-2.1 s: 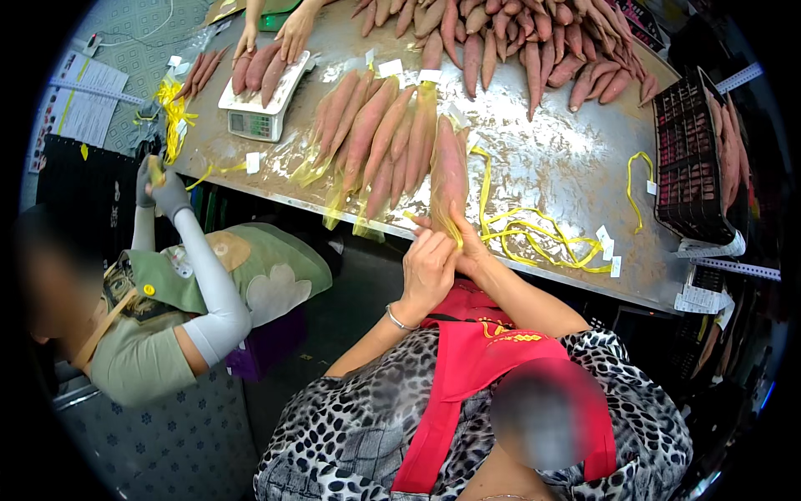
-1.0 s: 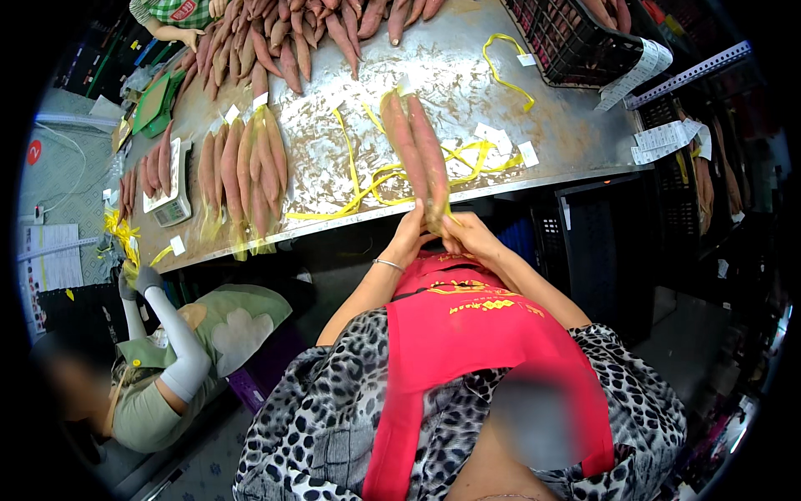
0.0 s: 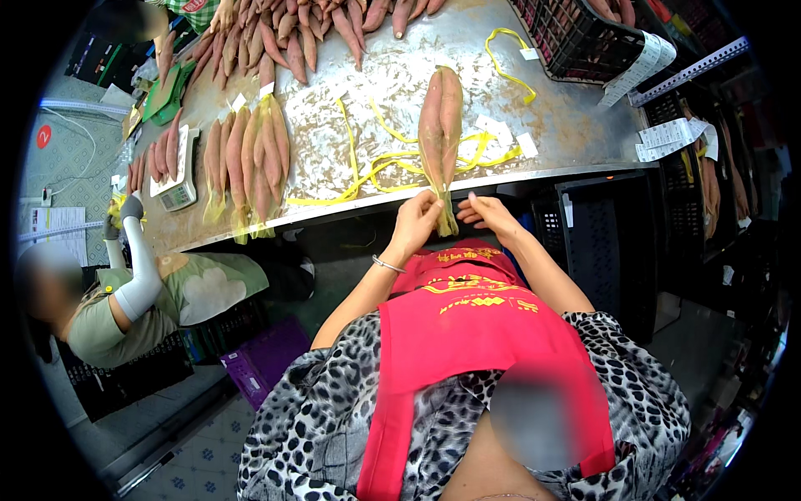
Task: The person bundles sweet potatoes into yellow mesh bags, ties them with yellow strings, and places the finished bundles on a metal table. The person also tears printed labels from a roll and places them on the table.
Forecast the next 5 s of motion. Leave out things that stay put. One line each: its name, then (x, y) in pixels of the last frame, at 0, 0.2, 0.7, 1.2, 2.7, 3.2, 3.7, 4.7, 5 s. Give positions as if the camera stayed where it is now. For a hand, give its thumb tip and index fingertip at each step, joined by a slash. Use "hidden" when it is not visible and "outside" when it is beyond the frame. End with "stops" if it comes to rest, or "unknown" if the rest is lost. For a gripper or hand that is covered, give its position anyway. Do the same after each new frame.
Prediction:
left hand: (441, 203)/(438, 213) (423, 197)/(427, 218) (444, 222)/(442, 232) (437, 189)/(452, 196) (439, 211)/(449, 204) (431, 205)/(441, 197) (442, 201)/(440, 198) (443, 203)/(446, 201) (439, 204)/(439, 199)
right hand: (469, 197)/(461, 208) (442, 209)/(445, 221) (446, 200)/(439, 212) (424, 219)/(431, 229) (447, 184)/(448, 180) (436, 169)/(437, 164) (447, 201)/(449, 207) (448, 199)/(453, 203) (450, 200)/(454, 201)

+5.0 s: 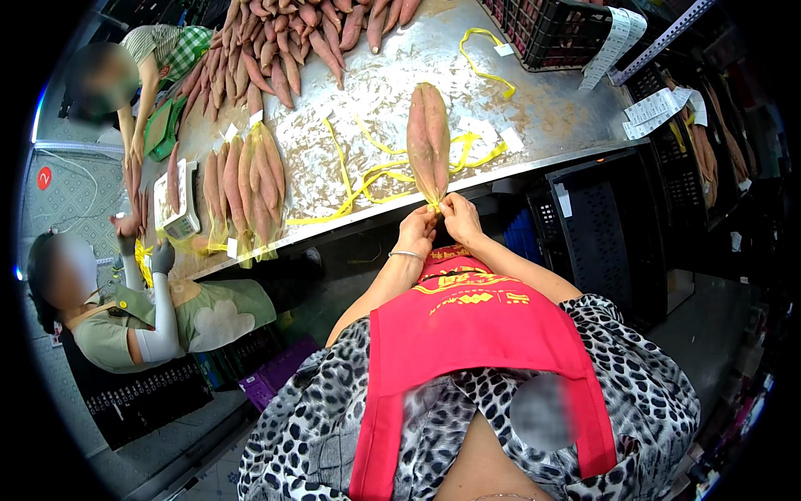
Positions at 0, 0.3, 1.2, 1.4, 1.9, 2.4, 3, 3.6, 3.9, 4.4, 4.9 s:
yellow mesh bag of sweet potatoes: (428, 139) (427, 140) (429, 140) (430, 139) (495, 123) (494, 122) (496, 129) stops
yellow mesh bag of sweet potatoes: (265, 178) (265, 178) (265, 178) (265, 178) (265, 178) (265, 178) (250, 177) (382, 138) (415, 152) (411, 146) (403, 140)
left hand: (432, 210)/(431, 205) (431, 207)/(425, 203) (419, 203)/(416, 203) (431, 180)/(449, 190) (507, 161)/(511, 171) (282, 217)/(255, 227) (258, 205)/(260, 204) (421, 221)/(412, 216) (407, 227)/(405, 229) (429, 232)/(427, 236) (412, 211)/(406, 224)
right hand: (442, 204)/(446, 205) (443, 204)/(447, 205) (448, 210)/(451, 219) (448, 226)/(453, 235) (511, 214)/(514, 222) (467, 183)/(472, 181) (267, 172)/(261, 186) (411, 154)/(376, 153) (470, 208)/(443, 218) (432, 218)/(426, 231) (419, 171)/(420, 188)

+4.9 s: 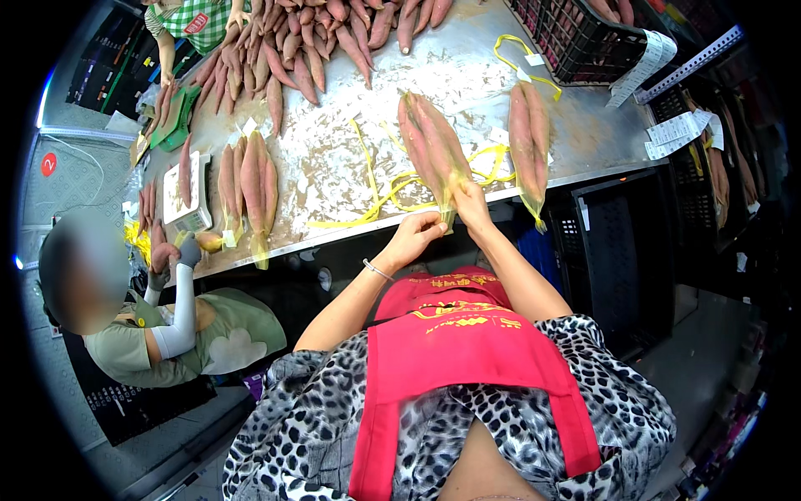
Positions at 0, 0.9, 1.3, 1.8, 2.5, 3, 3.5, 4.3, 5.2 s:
yellow mesh bag of sweet potatoes: (434, 148) (435, 134) (435, 142) (439, 153) (432, 164) (437, 161) (448, 160) (438, 163) (444, 168)
left hand: (442, 222)/(436, 234) (418, 176)/(433, 185) (446, 199)/(444, 210) (444, 211)/(462, 213) (421, 225)/(418, 218) (427, 210)/(426, 201) (453, 209)/(449, 202) (429, 231)/(433, 221) (444, 225)/(445, 223)
right hand: (449, 180)/(448, 198) (456, 222)/(458, 242) (469, 196)/(446, 215) (449, 238)/(455, 241) (437, 223)/(444, 230) (442, 201)/(445, 203) (470, 201)/(470, 199) (444, 186)/(445, 183) (446, 225)/(453, 228)

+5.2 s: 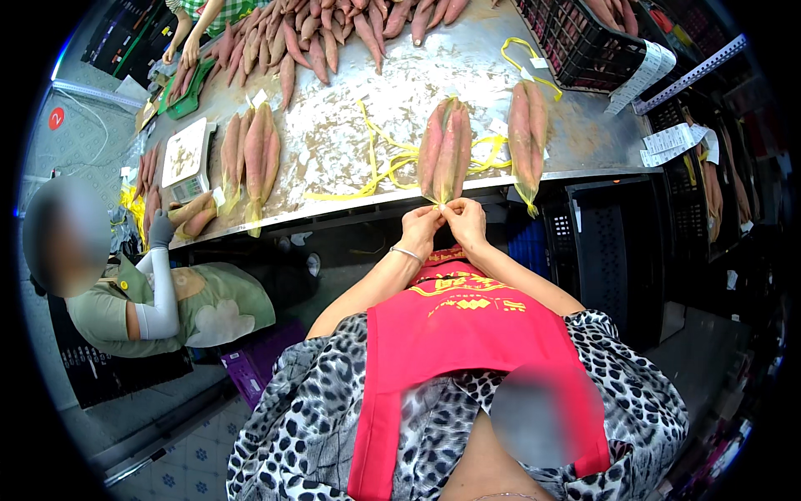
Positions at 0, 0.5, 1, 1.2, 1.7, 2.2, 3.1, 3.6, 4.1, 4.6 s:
yellow mesh bag of sweet potatoes: (444, 149) (446, 148) (446, 148) (445, 147) (451, 152) (500, 137) stops
yellow mesh bag of plump sweet potatoes: (192, 215) (192, 215) (192, 215) (192, 215) (192, 215) (192, 215) (229, 115) (273, 126) (419, 118) (401, 145)
left hand: (439, 207)/(441, 206) (436, 201)/(439, 202) (440, 207)/(443, 203) (441, 207)/(442, 205) (453, 179)/(435, 167) (516, 172)/(476, 155) (305, 175)/(307, 175) (318, 147)/(349, 142) (419, 167)/(437, 178) (398, 199)/(392, 200)
right hand: (442, 206)/(448, 210) (447, 202)/(452, 203) (447, 205)/(451, 203) (450, 203)/(454, 203) (456, 230)/(459, 238) (519, 222)/(524, 221) (312, 162)/(303, 181) (350, 197)/(357, 197) (423, 230)/(434, 228) (429, 212)/(429, 214)

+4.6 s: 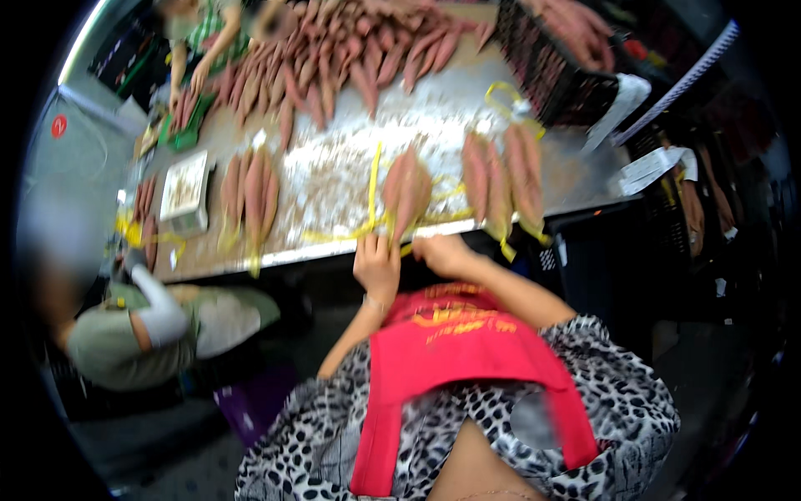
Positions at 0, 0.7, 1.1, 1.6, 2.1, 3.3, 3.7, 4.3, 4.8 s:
yellow mesh bag of plump sweet potatoes: (405, 190) (404, 186) (402, 194) (405, 193) (405, 195) (397, 199) stops
left hand: (394, 241)/(388, 242) (381, 248)/(385, 243) (382, 252)/(379, 251) (398, 259)/(394, 253) (392, 259)/(390, 255) (388, 266)/(385, 265) (378, 266)/(375, 262) (365, 263)/(365, 256) (398, 266)/(397, 264)
right hand: (423, 253)/(423, 255) (384, 227)/(386, 223) (391, 259)/(395, 258) (402, 253)/(409, 253) (418, 257)/(421, 257) (401, 275)/(402, 265) (397, 257)/(400, 256) (358, 240)/(358, 235) (400, 265)/(404, 268)

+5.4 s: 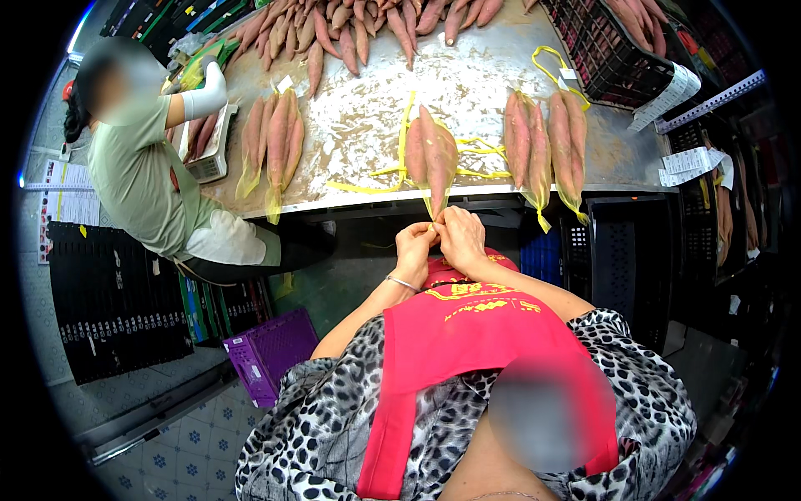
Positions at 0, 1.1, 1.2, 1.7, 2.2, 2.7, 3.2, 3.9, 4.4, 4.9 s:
yellow mesh bag of plump sweet potatoes: (431, 157) (433, 155) (433, 155) (436, 155) (481, 133) stops
yellow mesh bag of sweet potatoes: (284, 143) (284, 143) (284, 143) (284, 143) (284, 143) (284, 143) (320, 148) (428, 136) (422, 143) (422, 142)
left hand: (435, 228)/(438, 224) (442, 229)/(445, 225) (441, 229)/(444, 225) (450, 174)/(422, 164) (502, 175)/(473, 147) (297, 194)/(265, 182) (331, 193)/(331, 183) (428, 226)/(419, 232) (432, 200)/(445, 204) (434, 215)/(436, 223)
right hand: (438, 224)/(445, 224) (452, 220)/(457, 221) (451, 219)/(457, 220) (452, 245)/(456, 253) (498, 240)/(504, 237) (436, 179)/(440, 176) (348, 155)/(332, 173) (451, 170)/(427, 172) (436, 228)/(438, 239) (438, 209)/(447, 218)

